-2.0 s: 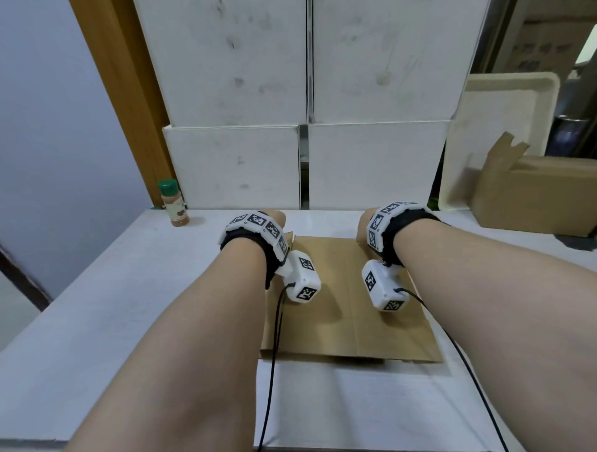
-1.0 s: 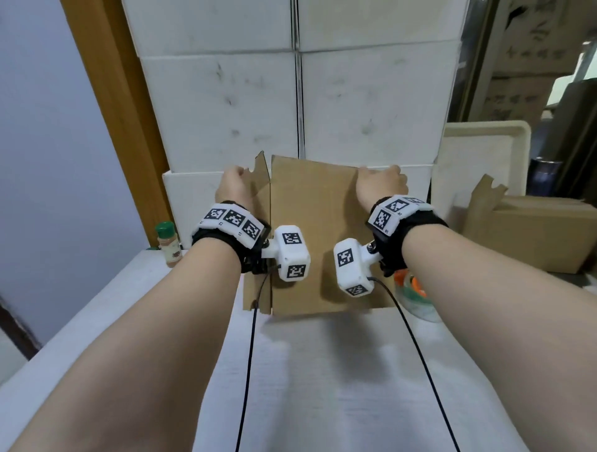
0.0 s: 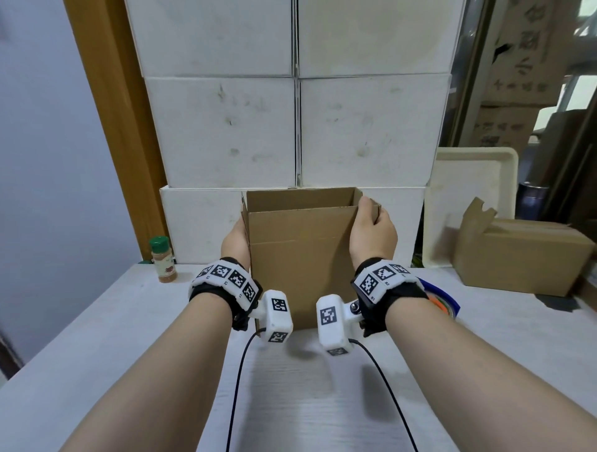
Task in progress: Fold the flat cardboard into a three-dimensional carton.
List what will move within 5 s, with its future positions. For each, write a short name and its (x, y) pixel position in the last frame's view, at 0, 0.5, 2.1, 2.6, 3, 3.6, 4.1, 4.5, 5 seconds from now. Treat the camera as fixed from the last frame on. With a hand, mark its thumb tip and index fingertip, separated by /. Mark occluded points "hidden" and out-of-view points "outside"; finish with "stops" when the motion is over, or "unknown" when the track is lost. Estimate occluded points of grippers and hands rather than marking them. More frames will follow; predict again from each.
brown cardboard carton: (304, 258) (307, 259) (309, 258) (311, 259) (313, 261) (315, 218) (310, 192) (310, 221) (313, 253)
left hand: (243, 216)/(261, 225) (243, 240)/(254, 247) (253, 256)/(267, 261) (233, 251)/(249, 264) (250, 263)/(264, 271) (241, 232)/(255, 236) (224, 206)/(237, 207) (239, 190)/(267, 189) (257, 187)/(262, 188)
right hand: (369, 198)/(359, 210) (384, 209)/(363, 226) (370, 256)/(351, 267) (370, 264)/(355, 271) (377, 261)/(373, 274) (395, 231)/(383, 249) (384, 181)/(364, 192) (362, 169)/(359, 183) (371, 200)/(369, 207)

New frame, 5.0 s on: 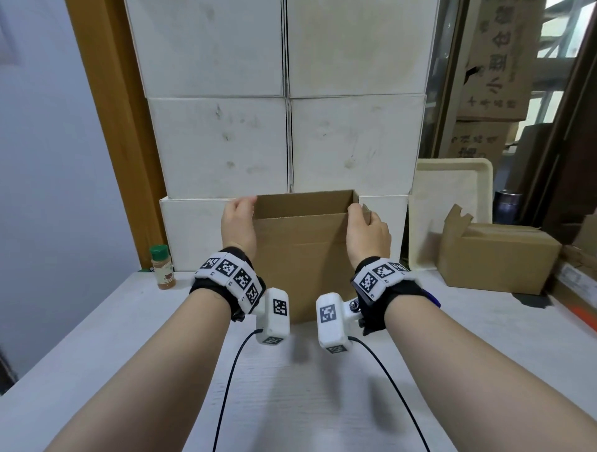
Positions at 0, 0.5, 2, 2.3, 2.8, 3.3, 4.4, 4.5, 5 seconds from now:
brown cardboard carton: (304, 256) (307, 259) (307, 265) (305, 265) (303, 275) (304, 280) (302, 291) (301, 294) (304, 299)
left hand: (252, 197)/(257, 197) (266, 190)/(284, 209) (268, 227)/(260, 209) (265, 228)/(254, 201) (264, 245)/(255, 217) (265, 251)/(276, 245) (277, 256)/(271, 247) (280, 260)/(275, 250) (283, 268)/(278, 268)
right hand: (355, 207)/(355, 214) (356, 209)/(341, 221) (348, 228)/(359, 210) (349, 230)/(362, 205) (345, 243)/(357, 218) (336, 247)/(333, 244) (309, 250)/(336, 252) (306, 254)/(339, 248) (306, 257)/(328, 247)

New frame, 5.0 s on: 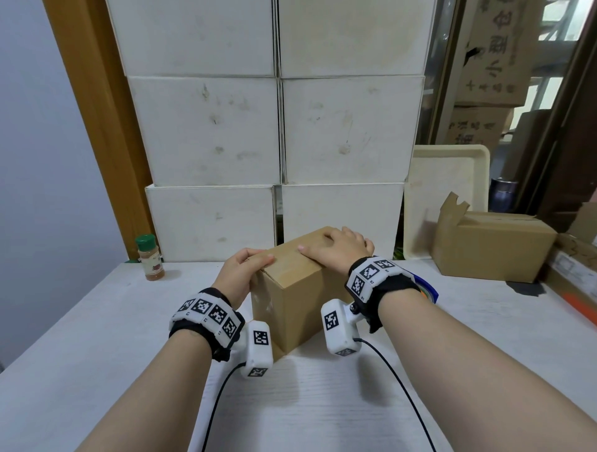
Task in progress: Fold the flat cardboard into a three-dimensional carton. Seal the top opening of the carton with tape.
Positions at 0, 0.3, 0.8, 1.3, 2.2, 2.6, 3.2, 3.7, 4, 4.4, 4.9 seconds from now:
brown cardboard carton: (297, 290) (297, 290) (295, 304) (296, 310) (303, 308) (305, 308) (308, 309) (316, 311) (319, 312) stops
blue and orange tape dispenser: (424, 290) (424, 290) (424, 290) (424, 290) (424, 290) (384, 279) (373, 273) (319, 208) (311, 210) (309, 209) (303, 213)
left hand: (275, 257)/(269, 258) (274, 258)/(268, 260) (274, 253)/(271, 271) (297, 259)/(297, 231) (289, 259)/(314, 249) (290, 257)/(315, 249) (289, 260)/(316, 249) (298, 260)/(315, 251) (296, 261)/(318, 255) (271, 229)/(295, 239) (261, 219)/(279, 231)
right hand: (299, 246)/(321, 235) (300, 249)/(323, 233) (299, 257)/(316, 239) (290, 262)/(294, 242) (355, 245)/(354, 233) (379, 284)/(395, 283) (380, 266)/(391, 258) (345, 205)/(326, 183) (337, 208)/(318, 187) (339, 210)/(317, 188) (330, 206)/(303, 186)

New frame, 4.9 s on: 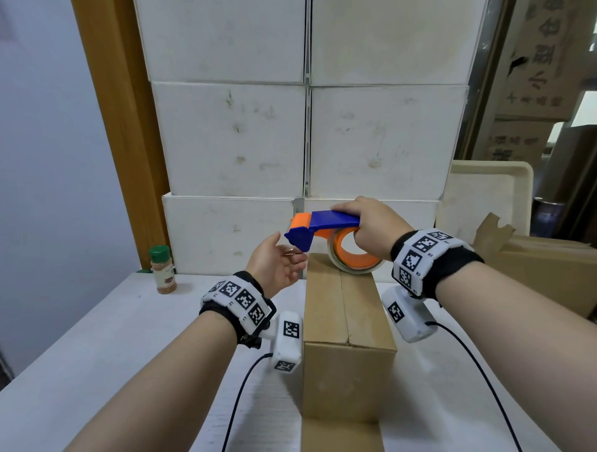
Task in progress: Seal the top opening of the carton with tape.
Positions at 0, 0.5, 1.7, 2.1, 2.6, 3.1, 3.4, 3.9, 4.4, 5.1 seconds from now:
blue and orange tape dispenser: (339, 239) (336, 241) (349, 241) (356, 245) (348, 247) (345, 247) (343, 248) (343, 249) (343, 249) (355, 249)
left hand: (282, 235)/(301, 250) (288, 254)/(291, 253) (293, 254)/(298, 261) (307, 264)/(311, 273) (312, 267)/(319, 282) (319, 287)/(323, 296) (308, 271)/(315, 273) (319, 271)/(324, 287) (321, 272)/(330, 268) (341, 277)/(334, 280)
right hand: (360, 226)/(330, 202) (357, 225)/(326, 204) (368, 224)/(335, 211) (370, 228)/(345, 223) (363, 229)/(340, 224) (359, 231)/(339, 228) (359, 230)/(341, 233) (353, 232)/(337, 229) stops

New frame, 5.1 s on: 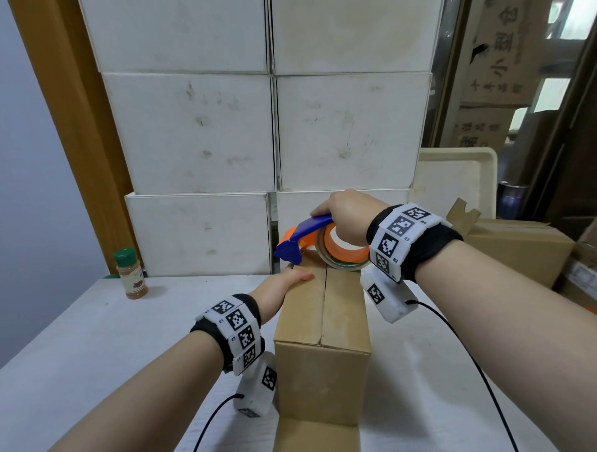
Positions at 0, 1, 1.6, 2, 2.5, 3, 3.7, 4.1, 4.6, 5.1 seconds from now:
brown cardboard carton: (323, 343) (323, 349) (285, 355) (284, 353) (281, 352) (280, 353) (281, 353) (278, 351) (287, 352) (287, 351)
blue and orange tape dispenser: (325, 241) (355, 245) (317, 245) (316, 245) (314, 244) (316, 244) (337, 253) (363, 252) (376, 258) (376, 243)
left hand: (314, 270)/(308, 273) (311, 279)/(310, 272) (281, 279)/(274, 253) (291, 266)/(289, 268) (318, 266)/(298, 268) (312, 274)/(289, 260) (306, 273)/(274, 246) (302, 270)/(271, 246) (307, 270)/(274, 246) (309, 271)/(273, 245)
right hand: (338, 221)/(312, 220) (372, 220)/(338, 213) (330, 223)/(304, 222) (331, 224)/(305, 223) (328, 223)/(304, 222) (337, 222)/(308, 222) (360, 234)/(323, 215) (387, 235)/(347, 215) (404, 240)/(364, 218) (403, 221)/(364, 201)

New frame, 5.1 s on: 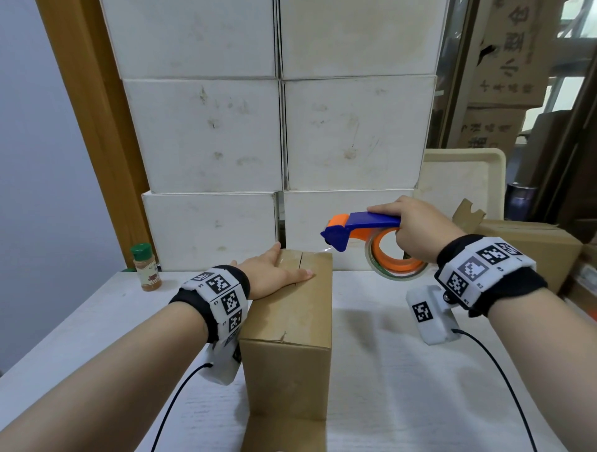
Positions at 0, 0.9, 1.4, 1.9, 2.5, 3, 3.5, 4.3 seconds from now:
blue and orange tape dispenser: (378, 241) (379, 265) (375, 278) (373, 275) (372, 282) (365, 291) (362, 293) (372, 290)
left hand: (312, 266)/(280, 242) (311, 268)/(282, 244) (313, 270)/(313, 241) (310, 270)/(312, 250) (310, 270)/(315, 253) (315, 268)/(315, 255) (337, 276)/(331, 254) (337, 278)/(329, 253)
right hand: (405, 220)/(367, 200) (404, 255)/(371, 231) (399, 279)/(374, 249) (398, 278)/(376, 249) (398, 288)/(375, 258) (378, 295)/(364, 266) (369, 300)/(361, 278) (391, 298)/(367, 256)

